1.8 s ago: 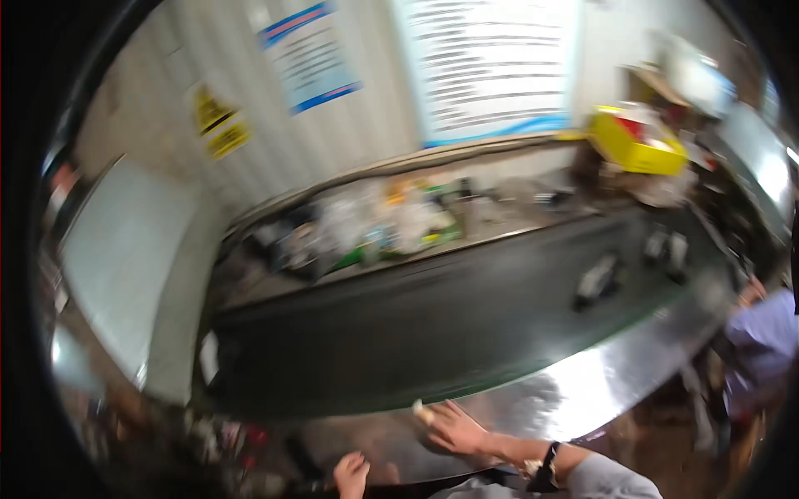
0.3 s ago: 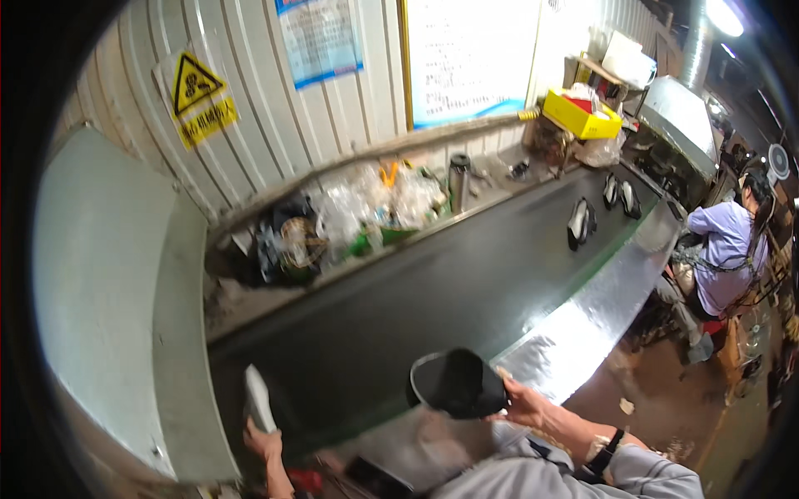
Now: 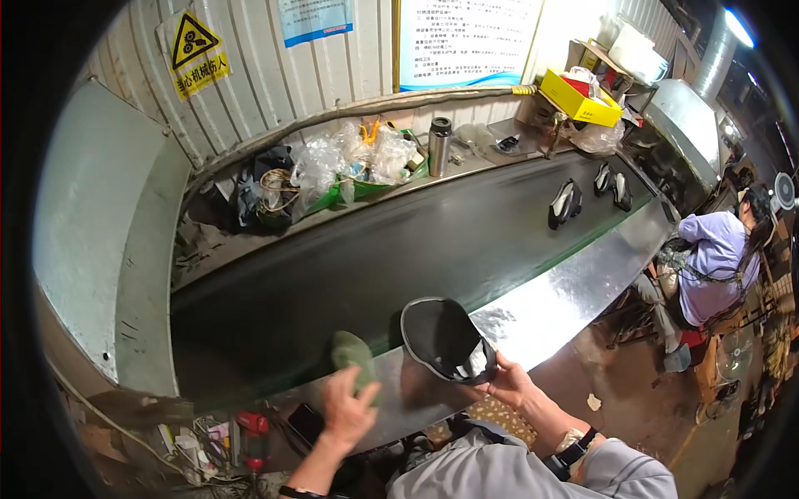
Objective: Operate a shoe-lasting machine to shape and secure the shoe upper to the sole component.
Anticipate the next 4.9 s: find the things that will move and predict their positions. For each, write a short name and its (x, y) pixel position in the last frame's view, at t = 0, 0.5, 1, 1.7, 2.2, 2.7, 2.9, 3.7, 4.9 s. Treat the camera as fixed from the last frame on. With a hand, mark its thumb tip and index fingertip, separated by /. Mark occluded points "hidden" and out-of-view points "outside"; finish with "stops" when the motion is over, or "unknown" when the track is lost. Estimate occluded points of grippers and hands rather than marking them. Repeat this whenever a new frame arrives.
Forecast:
black leather loafer upper: (447, 341) (430, 387) (429, 380) (436, 422) outside outside outside outside outside
green shoe last with white insole: (353, 362) (478, 401) (462, 403) (485, 446) outside hidden hidden outside outside
left hand: (368, 405)/(374, 391) (389, 355)/(408, 358) (386, 346)/(378, 350) (390, 393)/(378, 399) outside unknown
right hand: (498, 351)/(480, 353) (490, 417)/(484, 399) (456, 428)/(468, 389) (465, 419)/(454, 388) outside outside outside outside outside

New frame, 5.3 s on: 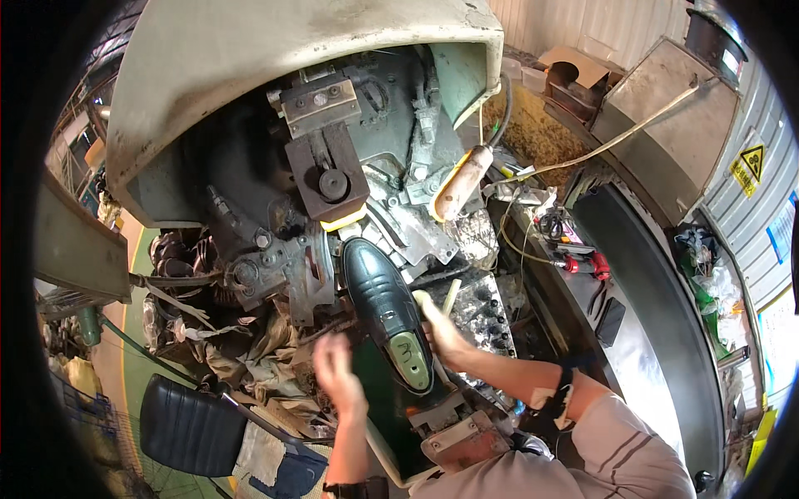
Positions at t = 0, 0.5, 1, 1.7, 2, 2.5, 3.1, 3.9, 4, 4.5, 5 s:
black leather loafer upper: (382, 306) (385, 304) (390, 295) (391, 299) (386, 303) (385, 307) (395, 310) (411, 340) (412, 340) (418, 350) (388, 314)
green shoe last with white insole: (408, 359) (414, 362) (421, 352) (408, 331) (399, 334) (396, 341) hidden hidden hidden hidden (398, 348)
left hand: (335, 345)/(332, 335) (357, 320)/(380, 305) (359, 309)/(387, 297) (431, 336)/(368, 311) (427, 339)/(360, 312) (423, 342)/(357, 317) (404, 317)/(380, 294) (409, 317)/(399, 289) (410, 317)/(399, 287) (414, 316)/(405, 285) (335, 398)/(328, 388)
right hand: (423, 299)/(408, 305) (421, 305)/(391, 313) (428, 300)/(401, 312) (463, 346)/(478, 345) (459, 345)/(469, 346) (456, 345)/(465, 346) (457, 345)/(462, 346) (459, 346)/(465, 346) (460, 346)/(466, 347) (461, 345)/(468, 344) (390, 377)/(410, 308)

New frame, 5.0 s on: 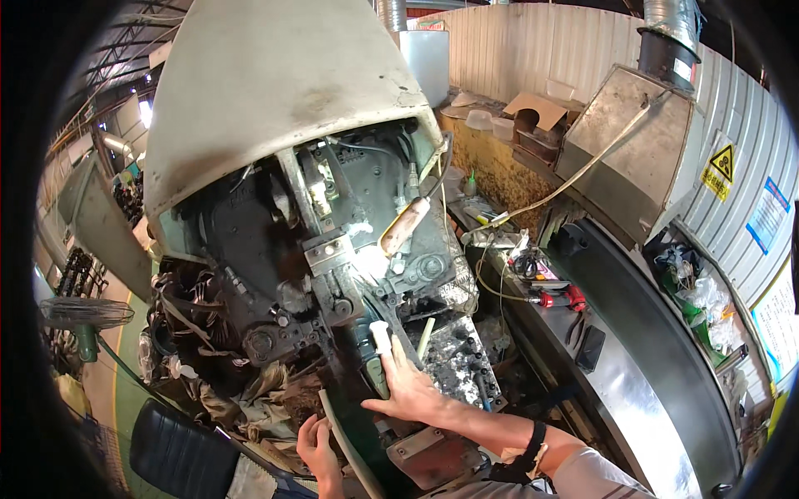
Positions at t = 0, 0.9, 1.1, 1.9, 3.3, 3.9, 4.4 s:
black leather loafer upper: (367, 346) (482, 423) (542, 407) (708, 449) stops
green shoe last with white insole: (377, 377) (515, 476) (570, 456) (708, 450) stops
black leather loafer upper: hidden (565, 239) (565, 239) (565, 239) (565, 239) (578, 281) (610, 341)
left hand: (320, 424)/(315, 416) (505, 396)/(489, 366) (571, 366)/(561, 357) (661, 405)/(663, 399) (640, 380)/(642, 375) (600, 286)/(600, 285) (538, 260)/(532, 247)
right hand: (369, 402)/(386, 339) (502, 484)/(541, 435) (580, 463)/(606, 427) (715, 445)/(722, 446) (677, 357)/(673, 334) (641, 355)/(643, 364) (643, 352)/(638, 355)

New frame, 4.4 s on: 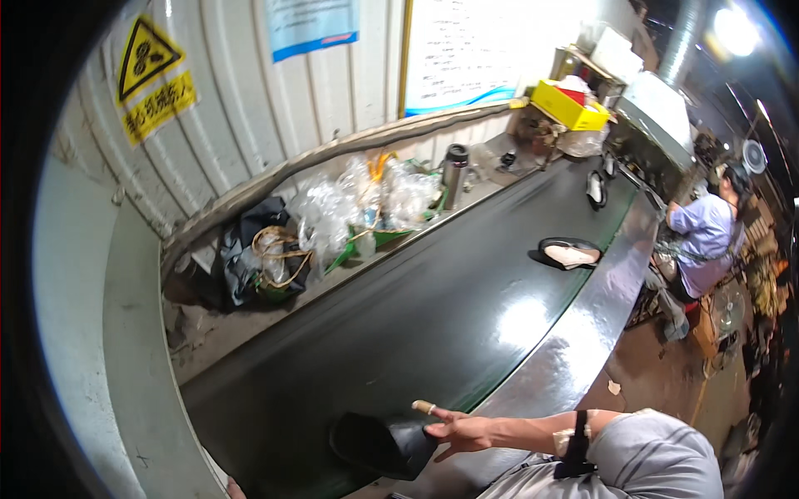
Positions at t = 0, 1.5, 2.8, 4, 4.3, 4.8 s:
black leather loafer upper: (381, 445) (489, 420) outside outside outside outside
green shoe last with beige insole: hidden (536, 430) outside hidden outside hidden
left hand: (247, 485)/(230, 486) (449, 393)/(442, 401) unknown
right hand: (424, 427)/(412, 409) (539, 452)/(546, 422) outside unknown

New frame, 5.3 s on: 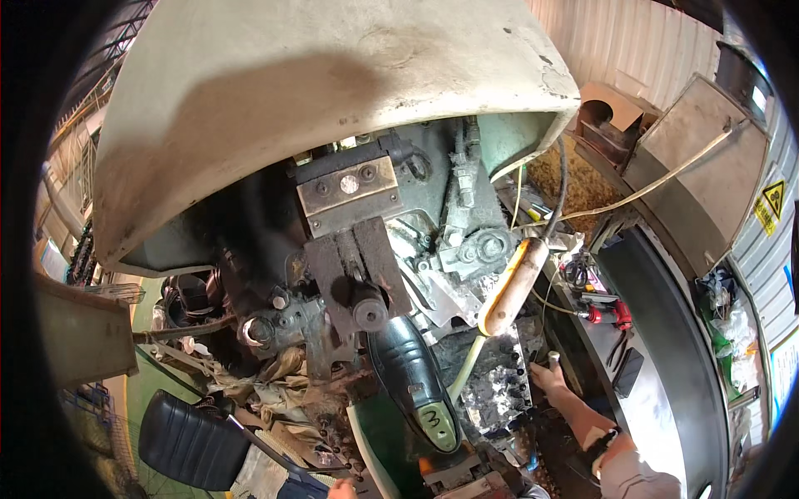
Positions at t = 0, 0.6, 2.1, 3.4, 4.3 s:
black leather loafer upper: (409, 372) (395, 359) (381, 353) (405, 384) (405, 384)
green shoe last with beige insole: (436, 424) (427, 419) (406, 398) (427, 422) (427, 422)
left hand: (347, 475)/(347, 475) (368, 391)/(388, 379) (430, 395)/(372, 372) outside/(560, 477) outside/(539, 481)
right hand: (524, 365)/(532, 358) (436, 362)/(411, 366) (473, 411)/(475, 406) (470, 406)/(470, 403) (477, 406)/(480, 400)

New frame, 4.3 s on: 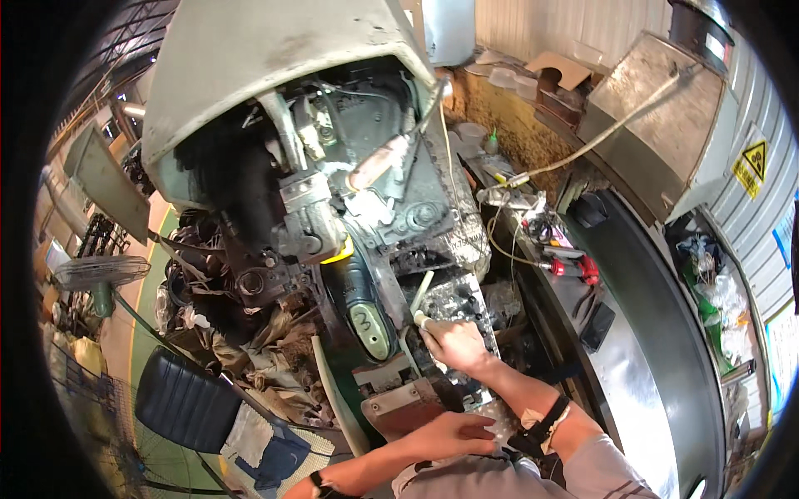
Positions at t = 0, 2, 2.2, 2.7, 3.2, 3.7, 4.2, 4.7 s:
black leather loafer upper: (356, 297) (682, 435) (685, 478) (693, 467) stops
green shoe last with beige insole: (370, 329) (678, 435) (683, 479) (693, 468) stops
black leather loafer upper: (589, 210) (589, 210) (589, 210) (589, 210) (589, 210) (589, 210) (589, 210) (623, 271)
left hand: (490, 444)/(490, 422) (563, 412)/(562, 397) (534, 402)/(531, 390) (595, 258)/(589, 255) (556, 172)/(567, 164) (560, 146)/(585, 144) (567, 155)/(581, 146) (634, 282)/(631, 278)
right hand: (427, 333)/(432, 329) (686, 457)/(688, 456) (682, 484)/(690, 495) (629, 414)/(642, 409) (634, 411)/(658, 410) (635, 408)/(656, 417) (641, 401)/(660, 405) (644, 383)/(655, 392)

